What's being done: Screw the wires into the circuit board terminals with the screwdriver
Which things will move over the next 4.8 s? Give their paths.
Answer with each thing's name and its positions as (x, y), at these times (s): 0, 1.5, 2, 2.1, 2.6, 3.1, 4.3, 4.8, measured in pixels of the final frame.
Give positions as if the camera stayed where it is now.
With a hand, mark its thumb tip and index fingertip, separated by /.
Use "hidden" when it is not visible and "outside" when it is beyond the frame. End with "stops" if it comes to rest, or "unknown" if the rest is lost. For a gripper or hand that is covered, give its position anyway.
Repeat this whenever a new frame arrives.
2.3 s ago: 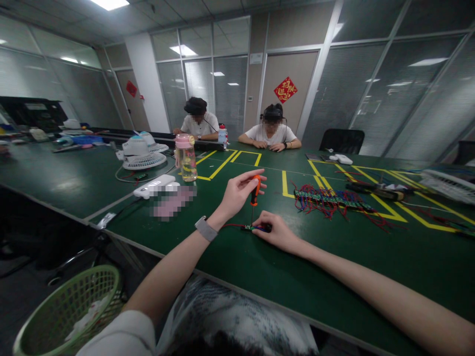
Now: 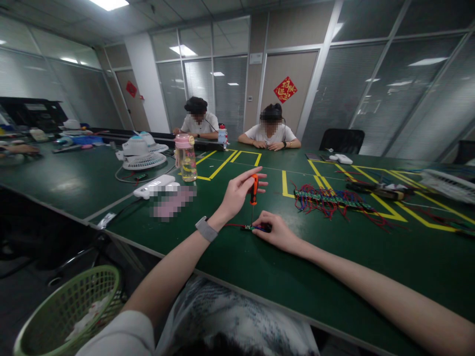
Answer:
left hand: (256, 178)/(263, 168) (255, 179)/(264, 169) (253, 173)/(261, 167) (256, 175)/(260, 168) (254, 177)/(262, 167) (261, 181)/(265, 170) (259, 180)/(267, 171) (265, 185)/(265, 175)

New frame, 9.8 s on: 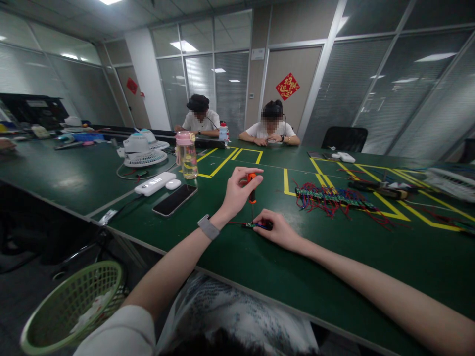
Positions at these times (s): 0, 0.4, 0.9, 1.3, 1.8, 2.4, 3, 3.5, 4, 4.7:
left hand: (260, 177)/(262, 172) (262, 179)/(262, 172) (263, 179)/(267, 171) (269, 185)/(273, 174) (262, 178)/(268, 170) (257, 173)/(264, 167) (263, 180)/(262, 167) (264, 181)/(262, 169) (264, 181)/(263, 170) (258, 176)/(265, 169)

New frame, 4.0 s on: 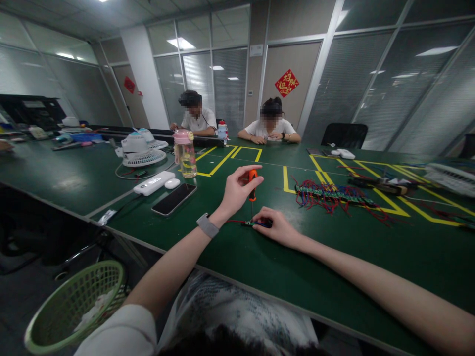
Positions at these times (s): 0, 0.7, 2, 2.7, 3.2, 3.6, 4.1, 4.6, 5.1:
orange and black screwdriver: (252, 189) (255, 189) (256, 189) (256, 190) (252, 187) (251, 188) (245, 185) (241, 184) (244, 214)
left hand: (263, 179)/(262, 168) (257, 174)/(264, 167) (263, 179)/(267, 166) (262, 178)/(267, 169) (259, 175)/(262, 164) (262, 179)/(258, 168) (255, 174)/(250, 167) (253, 185)/(254, 188) (247, 226)/(249, 223)

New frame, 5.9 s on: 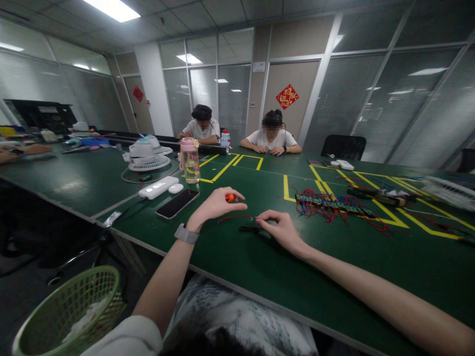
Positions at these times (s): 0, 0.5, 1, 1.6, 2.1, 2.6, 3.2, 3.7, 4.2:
orange and black screwdriver: (231, 198) (225, 190) (229, 193) stops
small terminal board with red wire: (254, 220) (250, 227) (365, 246) (376, 250) stops
left hand: (247, 207)/(244, 201) (236, 187)/(235, 191) (238, 190)/(237, 194) stops
right hand: (259, 220)/(256, 225) (253, 228)/(252, 232) (367, 254)/(368, 250) (386, 259)/(384, 257) (388, 260)/(384, 258) (387, 259)/(384, 257) (389, 260)/(385, 258) (389, 260)/(385, 258) (384, 265)/(377, 261)

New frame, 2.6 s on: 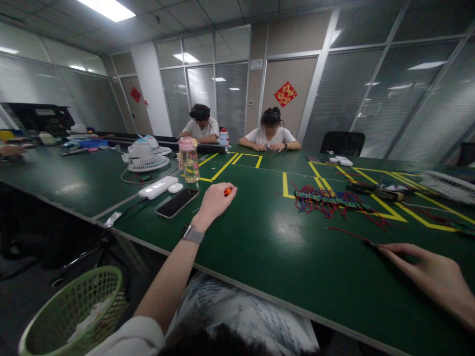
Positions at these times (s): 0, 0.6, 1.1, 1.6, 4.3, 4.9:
right hand: (384, 252)/(381, 250) (386, 253)/(383, 251) (386, 252)/(383, 251) (381, 257)/(375, 254) (371, 198)/(375, 206) (332, 191)/(332, 194)

